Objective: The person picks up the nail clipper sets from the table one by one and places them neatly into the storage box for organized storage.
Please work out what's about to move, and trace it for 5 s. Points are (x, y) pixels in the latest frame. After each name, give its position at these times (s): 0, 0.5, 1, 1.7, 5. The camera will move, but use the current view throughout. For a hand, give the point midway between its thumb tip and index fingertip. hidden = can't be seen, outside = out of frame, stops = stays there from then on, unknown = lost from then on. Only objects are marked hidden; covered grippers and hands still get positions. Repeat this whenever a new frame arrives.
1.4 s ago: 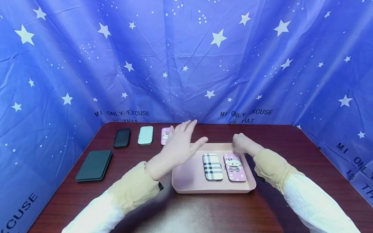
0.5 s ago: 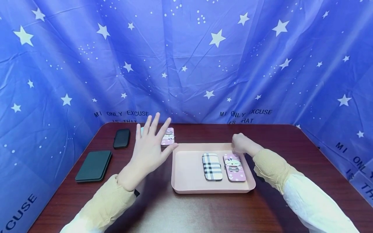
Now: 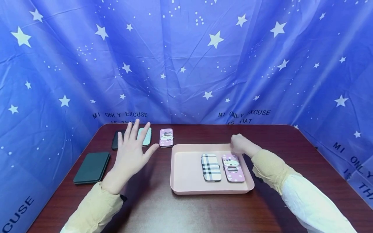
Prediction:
large dark green nail clipper case: (92, 168) (92, 168) (92, 168) (92, 168) (102, 156)
left hand: (158, 134) (139, 137) (125, 145) (110, 151) (102, 150)

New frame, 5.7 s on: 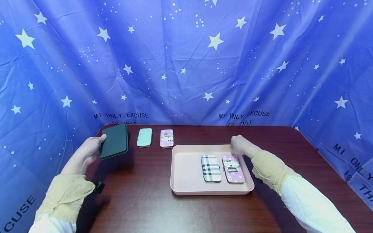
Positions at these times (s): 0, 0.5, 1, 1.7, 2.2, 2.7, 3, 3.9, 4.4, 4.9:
large dark green nail clipper case: (114, 141) (121, 136) (130, 134) (144, 134) (158, 138) (170, 142) (177, 146) (188, 155) (189, 160) (190, 163)
left hand: (113, 137) (118, 132) (125, 130) (140, 128) (154, 131) (166, 135) (174, 138) (186, 148) (188, 151) (188, 152)

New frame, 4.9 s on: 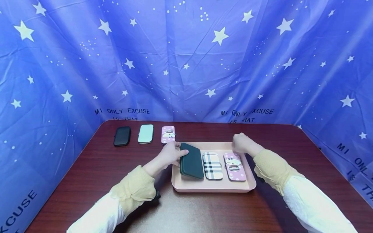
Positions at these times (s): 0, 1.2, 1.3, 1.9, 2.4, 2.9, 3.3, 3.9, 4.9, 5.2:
left hand: (190, 150) (193, 151) (193, 150) (192, 151) (192, 152) (191, 151) (191, 151) (191, 153) (190, 120) (186, 114)

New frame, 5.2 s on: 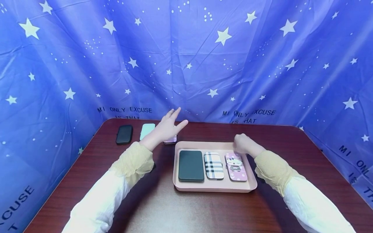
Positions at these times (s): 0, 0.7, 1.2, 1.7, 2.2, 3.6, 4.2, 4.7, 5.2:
pink cartoon nail clipper case: (171, 139) (171, 139) (171, 139) (172, 133) (172, 134) (172, 128) (175, 124) (178, 120) (184, 117)

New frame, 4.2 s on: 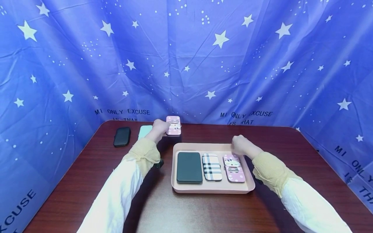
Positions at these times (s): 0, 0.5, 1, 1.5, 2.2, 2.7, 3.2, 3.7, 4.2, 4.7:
pink cartoon nail clipper case: (173, 126) (176, 122) (185, 119) (194, 123) (215, 134) (223, 141) (230, 155) (233, 164) (235, 165) (238, 165)
left hand: (174, 124) (177, 119) (186, 117) (195, 120) (216, 131) (225, 140) (232, 153) (234, 161) (238, 162) (241, 163)

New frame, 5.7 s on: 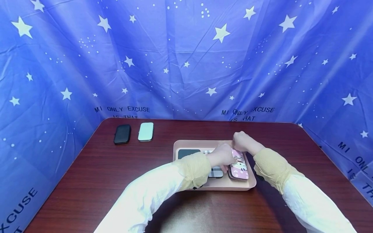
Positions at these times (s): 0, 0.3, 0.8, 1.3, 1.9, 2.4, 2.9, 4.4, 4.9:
left hand: (239, 163) (239, 163) (237, 163) (237, 163) (239, 148) (238, 143) (235, 143) unknown

